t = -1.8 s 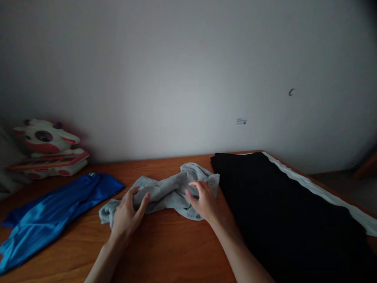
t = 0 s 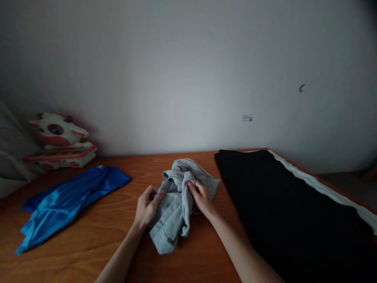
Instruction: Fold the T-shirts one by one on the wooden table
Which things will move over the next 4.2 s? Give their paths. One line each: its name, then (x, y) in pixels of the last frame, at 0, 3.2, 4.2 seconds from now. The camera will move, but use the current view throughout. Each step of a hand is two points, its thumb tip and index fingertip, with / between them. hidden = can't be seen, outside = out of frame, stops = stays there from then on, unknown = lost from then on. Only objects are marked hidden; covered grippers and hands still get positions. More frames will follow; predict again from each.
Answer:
gray T-shirt: (177, 200) (161, 197) (129, 221)
right hand: (188, 183)/(185, 188) (216, 188)/(218, 180) (178, 235)/(172, 226)

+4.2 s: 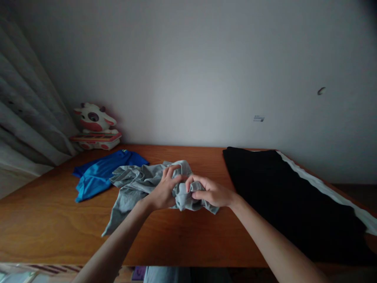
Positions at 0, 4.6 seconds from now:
gray T-shirt: (156, 185) (189, 189)
left hand: (183, 196)/(187, 179) (151, 168)/(144, 170)
right hand: (192, 196)/(188, 190) (224, 183)/(221, 178)

